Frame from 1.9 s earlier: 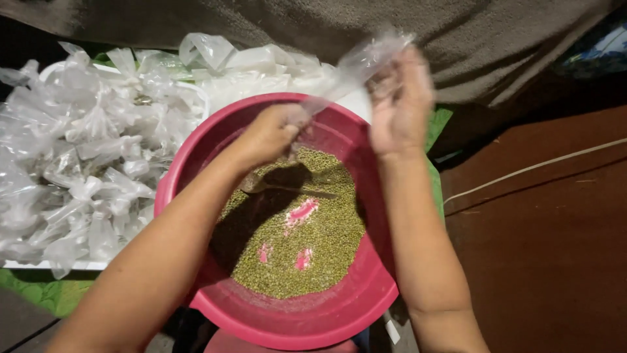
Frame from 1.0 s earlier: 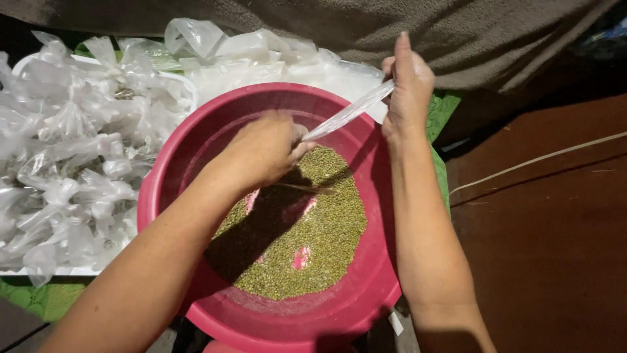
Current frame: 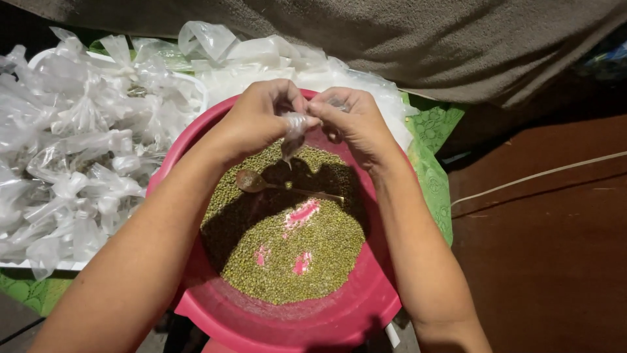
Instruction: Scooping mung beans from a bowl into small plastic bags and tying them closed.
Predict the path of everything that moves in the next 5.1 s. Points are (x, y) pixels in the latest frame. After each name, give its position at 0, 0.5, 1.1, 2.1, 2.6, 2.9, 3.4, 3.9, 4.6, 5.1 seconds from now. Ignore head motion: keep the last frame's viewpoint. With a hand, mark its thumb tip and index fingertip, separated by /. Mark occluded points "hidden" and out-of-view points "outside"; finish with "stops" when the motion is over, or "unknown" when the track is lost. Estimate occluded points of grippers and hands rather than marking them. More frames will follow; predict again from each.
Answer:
small clear plastic bag: (297, 126) (295, 85) (276, 77) (300, 82) (309, 93) (308, 90) (307, 92) (312, 109) (91, 55) hidden
left hand: (311, 136)/(303, 125) (302, 89)/(304, 85) (283, 64)/(286, 67) (295, 89)/(293, 90) (313, 99)/(306, 101) (309, 89)/(311, 97) (314, 106)/(308, 111) (321, 106)/(310, 108) (88, 81)/(88, 81) unknown
right hand: (307, 106)/(310, 107) (297, 101)/(300, 87) (280, 126)/(280, 137) (297, 108)/(305, 95) (319, 102)/(317, 104) (312, 95)/(315, 97) (318, 110)/(310, 108) (339, 86)/(333, 92) (432, 94)/(428, 83) (351, 94)/(343, 83)

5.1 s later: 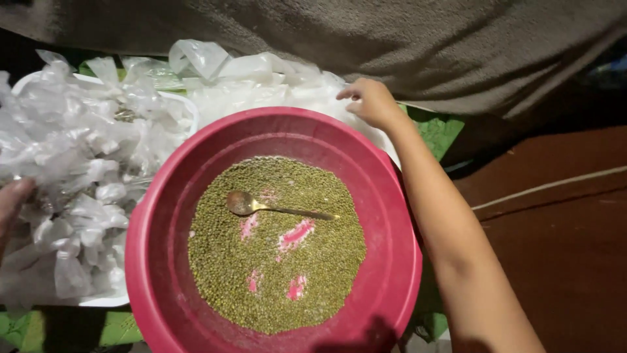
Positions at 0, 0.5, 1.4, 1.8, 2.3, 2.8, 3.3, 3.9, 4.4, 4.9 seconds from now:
gold metal spoon: (278, 209) (278, 209) (267, 212) (264, 212) (374, 196) (446, 131) (424, 141) (408, 146) (397, 146) (399, 146)
small clear plastic bag: hidden (278, 43) (255, 95) (266, 105) (291, 133) (295, 172) (296, 178) (286, 190) (275, 192) (277, 199)
right hand: (346, 107)/(338, 96) (349, 70)/(356, 68) (281, 215)/(289, 210) (274, 217)/(270, 216) (404, 199)/(385, 194) (475, 135)/(459, 129) (450, 142)/(433, 139) (426, 146)/(414, 140) (410, 138)/(410, 137) (419, 139)/(415, 141)

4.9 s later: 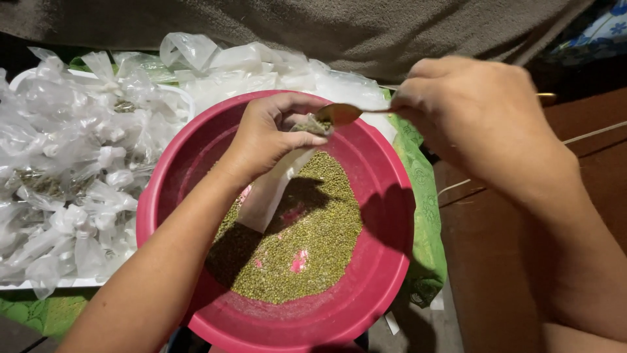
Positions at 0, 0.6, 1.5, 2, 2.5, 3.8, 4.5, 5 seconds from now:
gold metal spoon: (387, 110) (347, 94) (361, 87) (308, 227) (416, 124) (270, 185) stops
small clear plastic bag: (279, 175) (291, 174) (289, 134) (298, 139) (305, 143) (299, 124) (326, 104) (321, 110)
left hand: (324, 145)/(325, 105) (329, 145)/(306, 59) (303, 126)/(297, 113) (306, 135)/(314, 122) (318, 129)/(314, 127) (308, 111)/(307, 102) (309, 127)/(305, 143) (308, 129)/(300, 143)
right hand: (403, 107)/(399, 110) (331, 137)/(329, 115) (360, 105)/(369, 105) (316, 233)/(315, 233) (435, 134)/(422, 126) (325, 88)/(328, 89) (389, 65)/(386, 63) (363, 68)/(349, 94)

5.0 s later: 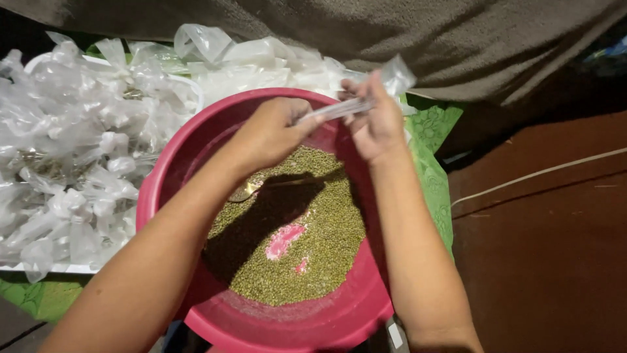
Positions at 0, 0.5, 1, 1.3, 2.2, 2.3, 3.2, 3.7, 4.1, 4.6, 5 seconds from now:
small clear plastic bag: (333, 111) (273, 112) (305, 115) (295, 99) (307, 112) (307, 113) (90, 51) hidden hidden hidden hidden
left hand: (318, 129)/(309, 143) (284, 80)/(281, 82) (305, 114)/(303, 106) (293, 100)/(293, 103) (314, 107)/(318, 113) (311, 110)/(312, 121) (100, 90)/(76, 76) (269, 75)/(272, 70) (319, 74)/(321, 79) (317, 22)/(310, 4) (330, 30)/(303, 17)
right hand: (379, 69)/(363, 96) (291, 156)/(290, 149) (341, 90)/(341, 86) (327, 96)/(335, 68) (310, 117)/(309, 112) (307, 133)/(304, 128) (381, 143)/(385, 119) (352, 239)/(352, 215) (357, 235)/(359, 213) (351, 237)/(345, 220) (351, 34)/(361, 7)

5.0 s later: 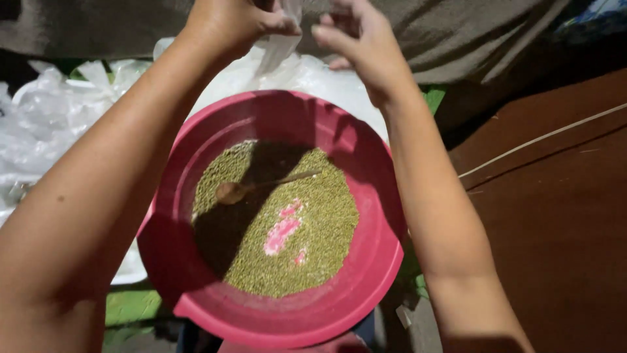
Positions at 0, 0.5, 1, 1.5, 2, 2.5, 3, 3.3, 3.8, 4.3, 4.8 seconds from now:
gold metal spoon: (266, 183) (262, 185) (303, 146) (336, 119) (341, 136) (342, 120) (320, 150) (321, 141) (327, 103) (266, 198) (266, 198)
small clear plastic bag: (280, 39) (241, 152) (233, 174) (245, 192) (265, 207) (254, 206) (234, 182) (233, 182) (235, 188) (242, 189) (234, 196)
left hand: (298, 31)/(271, 21) (253, 113)/(234, 108) (259, 154)/(255, 132) (278, 177)/(274, 148) (283, 209)/(273, 192) (283, 191)/(289, 171) (265, 156)/(262, 128) (263, 161)/(261, 136) (261, 167)/(269, 135) (274, 170)/(277, 152) (276, 168)/(275, 153)
right hand: (316, 34)/(325, 6) (276, 178)/(273, 177) (316, 155)/(311, 154) (364, 121)/(352, 116) (377, 136)/(359, 130) (387, 130)/(370, 118) (333, 155)/(330, 158) (336, 146)/(328, 142) (361, 115)/(347, 102) (276, 162)/(265, 149) (276, 172)/(271, 158)

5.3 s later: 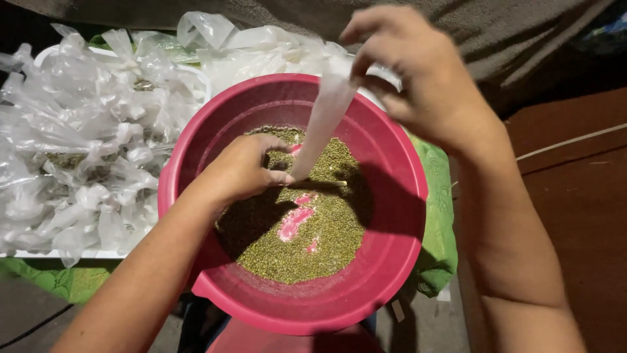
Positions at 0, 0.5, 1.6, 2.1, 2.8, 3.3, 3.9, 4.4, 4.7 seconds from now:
small clear plastic bag: (318, 132) (318, 96) (325, 89) (282, 135) (277, 141) (269, 136) (273, 134) (320, 128) (323, 118)
left hand: (293, 185)/(294, 150) (332, 148)/(303, 66) (326, 145)/(315, 147) (255, 152)/(250, 153) (256, 146)/(258, 147) (248, 136)/(249, 143) (238, 133)/(233, 137) (291, 109)/(292, 120) (344, 103)/(344, 101)
right hand: (360, 78)/(360, 74) (348, 73)/(351, 71) (303, 103)/(305, 110) (299, 136)/(287, 112) (283, 155)/(290, 158) (283, 157)/(280, 146) (315, 150)/(314, 147) (350, 157)/(351, 170) (307, 182)/(316, 196)

